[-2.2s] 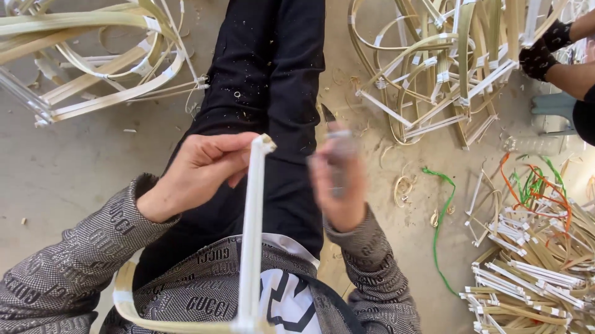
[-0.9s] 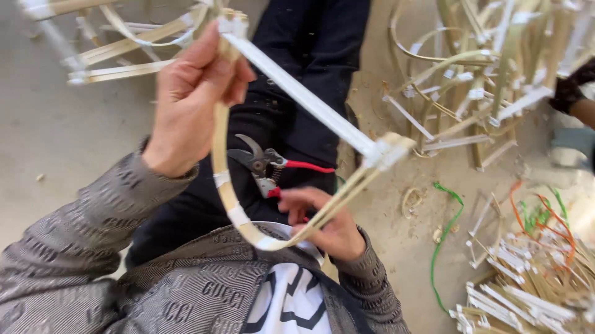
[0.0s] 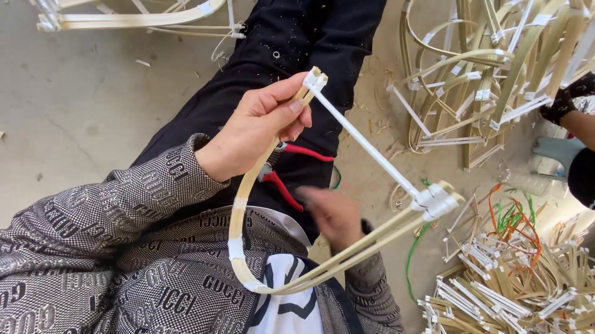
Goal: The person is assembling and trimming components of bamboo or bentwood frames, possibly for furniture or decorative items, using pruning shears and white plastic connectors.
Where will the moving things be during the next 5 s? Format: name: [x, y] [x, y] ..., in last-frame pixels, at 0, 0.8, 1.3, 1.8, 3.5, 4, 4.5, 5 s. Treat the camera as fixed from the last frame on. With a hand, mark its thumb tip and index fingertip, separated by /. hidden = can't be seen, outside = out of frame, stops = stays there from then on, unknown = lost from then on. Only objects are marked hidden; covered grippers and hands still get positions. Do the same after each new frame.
wooden-handled knife: hidden [330, 222] [338, 221] [336, 223] [287, 189] stops
U-shaped bamboo frame with white crossbars: [325, 195] [327, 207] [325, 206] [328, 208] [326, 92] outside hidden hidden
left hand: [301, 105]/[317, 74] [308, 113]/[325, 82] [306, 117]/[323, 86] [307, 117]/[323, 87] [363, 25]/[370, 35] unknown
right hand: [320, 201]/[310, 185] [300, 217]/[281, 199] [297, 221]/[280, 202] [296, 221]/[280, 201] [334, 211]/[349, 164] [458, 134]/[457, 108] [337, 129]/[323, 113] [364, 128]/[431, 79]

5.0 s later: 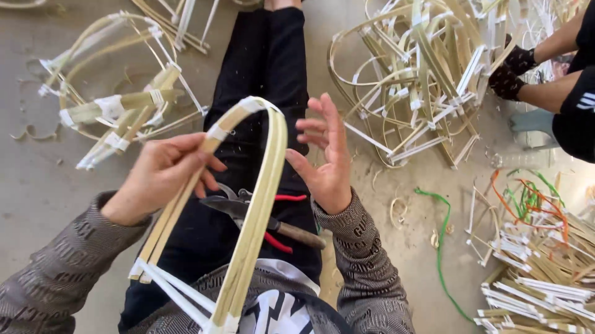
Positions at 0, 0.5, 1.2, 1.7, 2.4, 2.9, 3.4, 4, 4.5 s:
U-shaped bamboo frame with white crossbars: [223, 209] [212, 183] [307, 103] [278, 111] [161, 123] [237, 169] [266, 164] [281, 179] [285, 183]
left hand: [203, 153]/[219, 136] [223, 169]/[247, 181] [251, 186]/[264, 158] [232, 149]/[236, 112] [239, 167]/[253, 155] [251, 167]/[274, 183] [240, 192]/[246, 152] [243, 177]/[255, 157] [249, 185]/[261, 164]
right hand: [288, 149]/[322, 95] [308, 140]/[304, 122] [298, 155]/[286, 132] [280, 205]/[285, 189] [254, 205]/[251, 188] [300, 146]/[287, 151] [333, 161]/[321, 158] [299, 197]/[314, 179] [295, 205]/[307, 184]

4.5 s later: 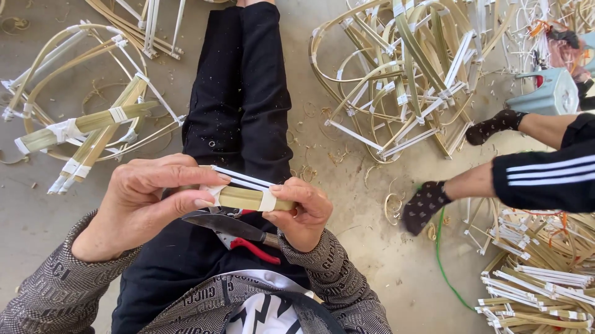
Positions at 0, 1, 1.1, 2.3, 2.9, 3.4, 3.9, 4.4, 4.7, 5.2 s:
wooden-handled knife: [244, 230] [244, 230] [244, 230] [244, 230] [244, 230] [244, 230] [222, 216] [219, 216] [174, 259] [187, 233]
U-shaped bamboo frame with white crossbars: [249, 193] [270, 188] [268, 187] [226, 142] [222, 186] [156, 241] [148, 294] [114, 301] [86, 290] [172, 302]
left hand: [209, 201]/[219, 178] [229, 203]/[233, 176] [229, 202]/[233, 174] [198, 274]/[219, 240] [203, 150]/[212, 117] [202, 167]/[219, 139] [189, 196]/[202, 178] [156, 204]/[172, 182] [123, 199]/[135, 165] [196, 215]/[208, 189]
right hand: [265, 213]/[274, 191] [314, 192]/[313, 173] [311, 192]/[312, 174] [289, 176]/[277, 161] [244, 195]/[234, 190] [234, 239]/[226, 206] [246, 242]/[235, 189] [253, 232]/[248, 208] [238, 264]/[228, 239] [244, 245]/[239, 195]

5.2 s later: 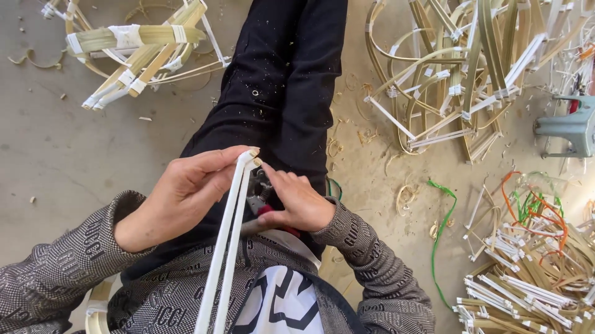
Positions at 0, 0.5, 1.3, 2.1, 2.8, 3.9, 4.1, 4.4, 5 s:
red-handled pruning shears: [265, 197] [276, 129] [351, 146] [288, 181] [296, 163] [325, 148] [322, 144] [266, 139] [271, 132]
U-shaped bamboo frame with white crossbars: [195, 260] [176, 254] [189, 259] [196, 264] [201, 263] [245, 244] [227, 244] [224, 268] [226, 282]
left hand: [233, 173]/[250, 149] [225, 166]/[242, 143] [235, 171]/[254, 151] [250, 175]/[271, 159] [258, 179]/[279, 166] [288, 151]/[300, 135] [267, 144]/[284, 132] [260, 194]/[275, 189] [254, 226]/[264, 221]
right hand: [261, 212]/[265, 159] [278, 137]/[277, 108] [337, 142]/[356, 104] [291, 197]/[290, 152] [287, 166]/[295, 155] [289, 164]/[295, 139] [295, 158]/[315, 123] [266, 164]/[273, 108] [276, 227]/[275, 224]

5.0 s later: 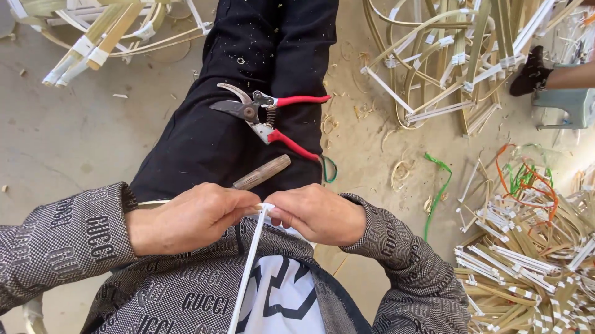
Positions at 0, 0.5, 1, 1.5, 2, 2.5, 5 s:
red-handled pruning shears: [265, 114] [265, 114] [265, 117] [290, 152] [286, 164] [293, 115] [262, 126]
U-shaped bamboo frame with white crossbars: [218, 274] [218, 276] [154, 244] [163, 241] [176, 251] [165, 232] [567, 2]
U-shaped bamboo frame with white crossbars: [98, 37] [98, 37] [98, 37] [98, 37] [98, 37] [98, 37] outside
left hand: [247, 214]/[259, 209] [250, 222]/[253, 222] [227, 149]/[248, 125] [228, 148]/[246, 129] [248, 167]/[268, 148] [223, 127]/[244, 103] outside
right hand: [271, 216]/[270, 212] [268, 220]/[272, 225] [270, 150]/[274, 87] [291, 167]/[290, 131] [281, 174]/[287, 128] [282, 131]/[294, 112] [273, 121]/[256, 105]

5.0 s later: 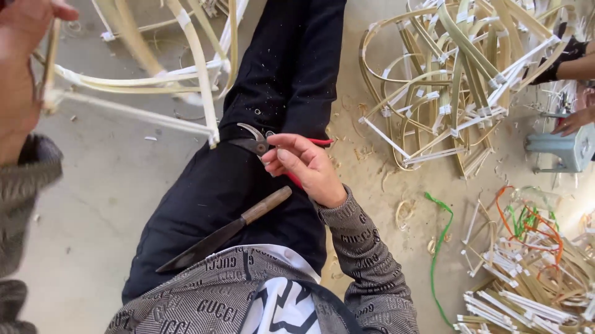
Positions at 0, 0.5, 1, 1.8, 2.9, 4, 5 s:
red-handled pruning shears: [265, 148] [265, 148] [265, 148] [265, 148] [265, 148] [275, 152] [295, 180]
U-shaped bamboo frame with white crossbars: [121, 65] [151, 74] [188, 84] [272, 104] [260, 168] [185, 243] [216, 247]
U-shaped bamboo frame with white crossbars: [177, 42] [189, 48] [207, 59] stops
U-shaped bamboo frame with white crossbars: [139, 79] [126, 74] [103, 65] stops
right hand: [284, 154]/[269, 141] [292, 142]/[292, 114] [292, 142]/[282, 118] [312, 170]/[296, 151] [243, 257]/[249, 237] [288, 175]/[284, 131] [294, 195]/[300, 155]

